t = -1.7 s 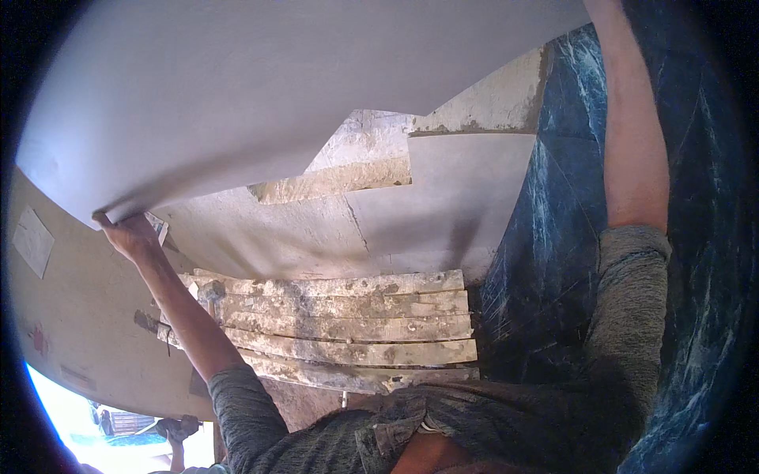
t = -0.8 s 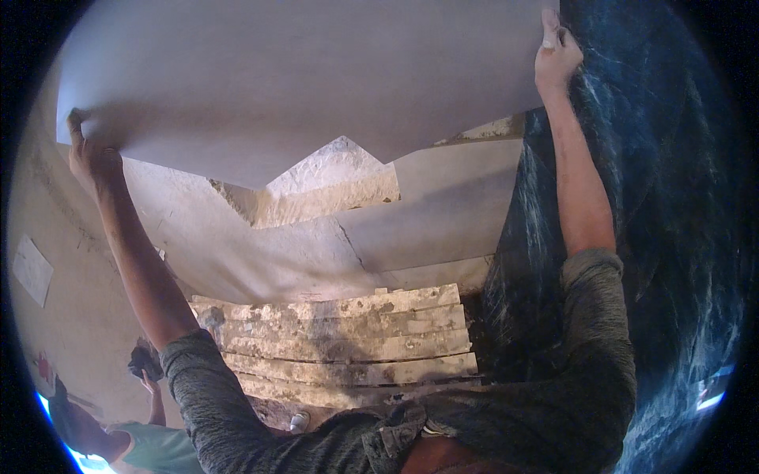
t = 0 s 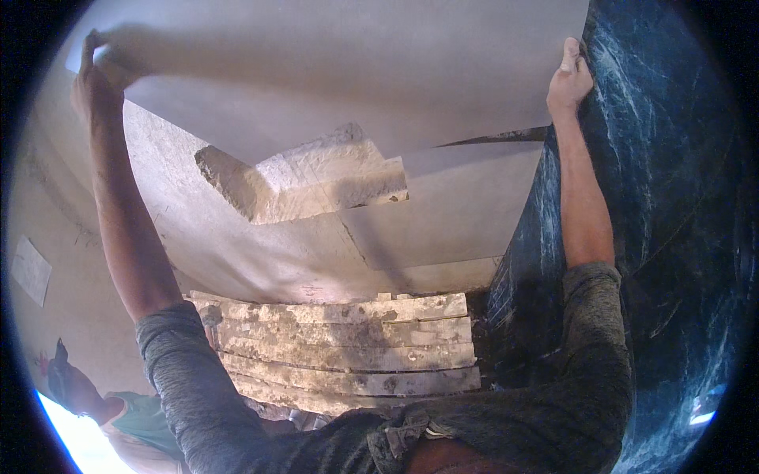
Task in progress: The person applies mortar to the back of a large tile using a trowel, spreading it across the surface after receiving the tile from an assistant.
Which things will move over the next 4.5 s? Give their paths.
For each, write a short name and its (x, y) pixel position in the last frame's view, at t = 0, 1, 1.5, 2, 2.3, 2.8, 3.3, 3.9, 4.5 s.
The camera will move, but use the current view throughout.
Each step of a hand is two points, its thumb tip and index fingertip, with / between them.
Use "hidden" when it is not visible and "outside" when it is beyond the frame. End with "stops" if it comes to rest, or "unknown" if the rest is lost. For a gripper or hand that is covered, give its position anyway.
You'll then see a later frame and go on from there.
large grey tile with notched corner: (326, 36) (357, 31) (358, 35) (378, 1) outside (367, 7) (374, 20) (375, 30) (379, 35)
left hand: (104, 47)/(101, 38) (145, 5)/outside (154, 9)/outside (164, 0)/(154, 13) outside/(159, 12) outside/(164, 5) outside outside outside
right hand: (570, 41)/(563, 65) (566, 55)/(556, 74) (563, 59)/(555, 77) (548, 57)/(545, 81) (543, 56)/(541, 79) (550, 57)/(544, 79) (552, 58)/(545, 79) (549, 57)/(546, 76) (540, 65)/(563, 68)

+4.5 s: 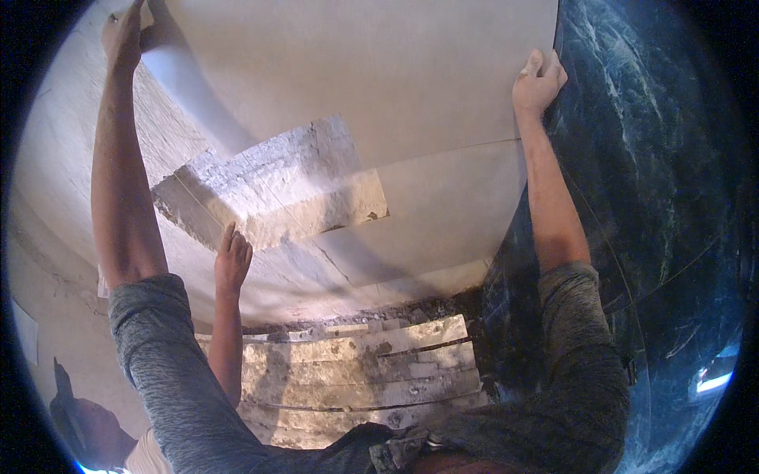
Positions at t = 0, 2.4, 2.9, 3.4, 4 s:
large grey tile with notched corner: (338, 30) (361, 49) (357, 49) (350, 32) (362, 19)
right hand: (530, 52)/(555, 55) (374, 141)/(375, 138) (375, 140)/(377, 136) (372, 143)/(372, 140) (438, 77)/(440, 58)

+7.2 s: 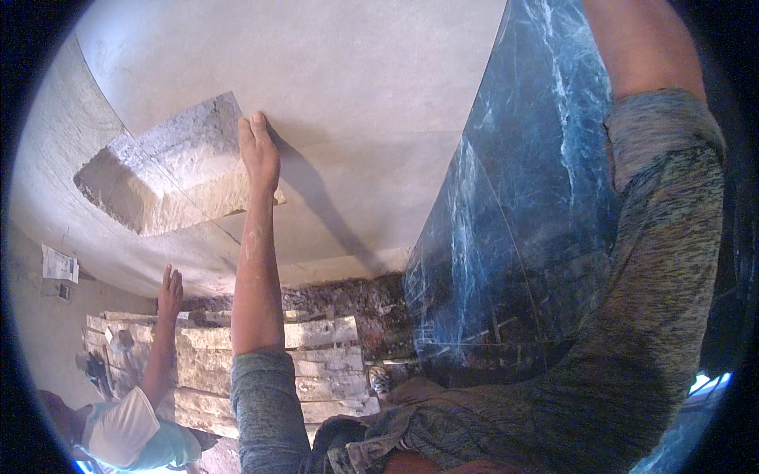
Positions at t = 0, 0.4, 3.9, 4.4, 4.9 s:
large grey tile with notched corner: (273, 24) outside outside outside outside
left hand: (256, 115)/(245, 117) (271, 124)/(255, 125) (272, 155)/(267, 155) (270, 157)/(264, 158) (279, 150)/(276, 149)

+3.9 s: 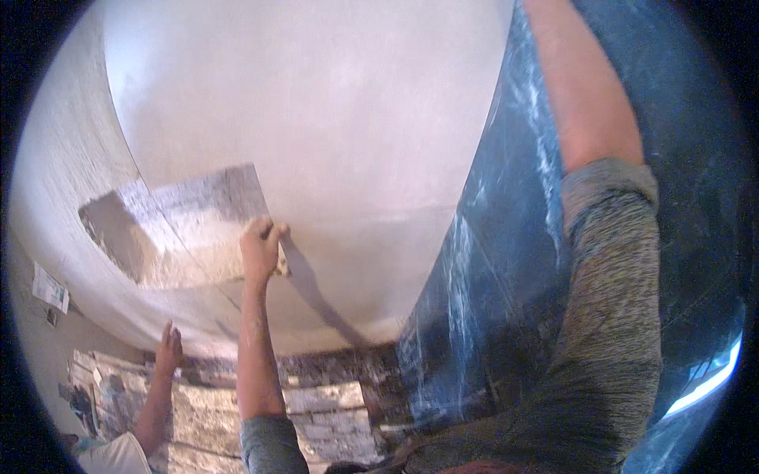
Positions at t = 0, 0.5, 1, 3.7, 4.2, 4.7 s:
large grey tile with notched corner: (296, 65) (308, 25) (298, 49) (298, 76) (289, 53) (291, 39)

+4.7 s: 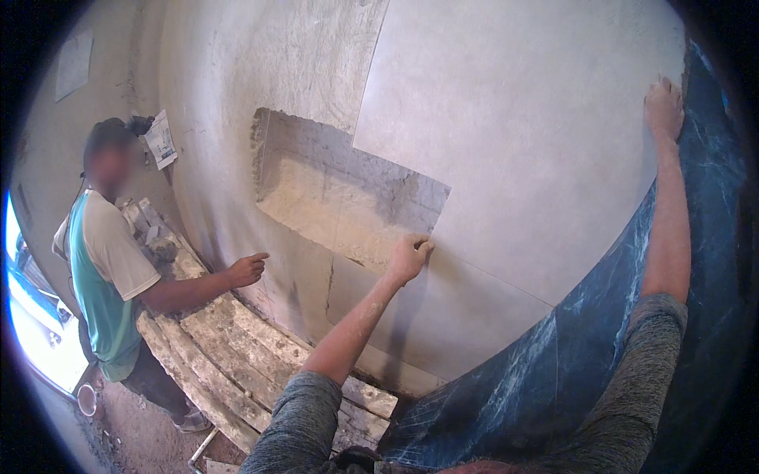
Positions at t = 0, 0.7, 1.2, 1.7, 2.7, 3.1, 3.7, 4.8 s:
large grey tile with notched corner: (522, 118) (520, 130) (515, 150) (515, 133) (526, 113) (521, 112) (529, 119) (520, 123)
left hand: (433, 245)/(432, 242) (439, 246)/(437, 244) (433, 244)/(431, 243) (444, 239)/(439, 231) (448, 243)/(442, 234) (440, 243)/(436, 236) (451, 246)/(443, 237) (434, 240)/(429, 236)

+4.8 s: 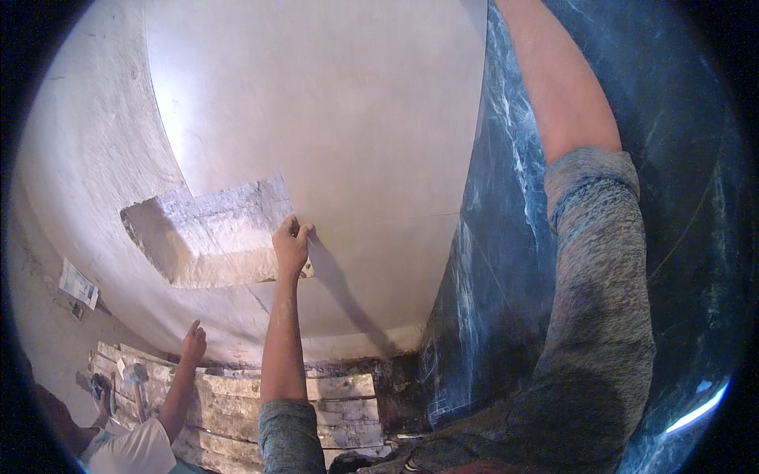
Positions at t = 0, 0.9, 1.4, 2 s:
large grey tile with notched corner: (314, 77) (320, 87) (321, 97) (318, 63)
left hand: (311, 224)/(305, 223) (298, 204)/(300, 211) (297, 204)/(296, 212) (293, 178)/(287, 177)

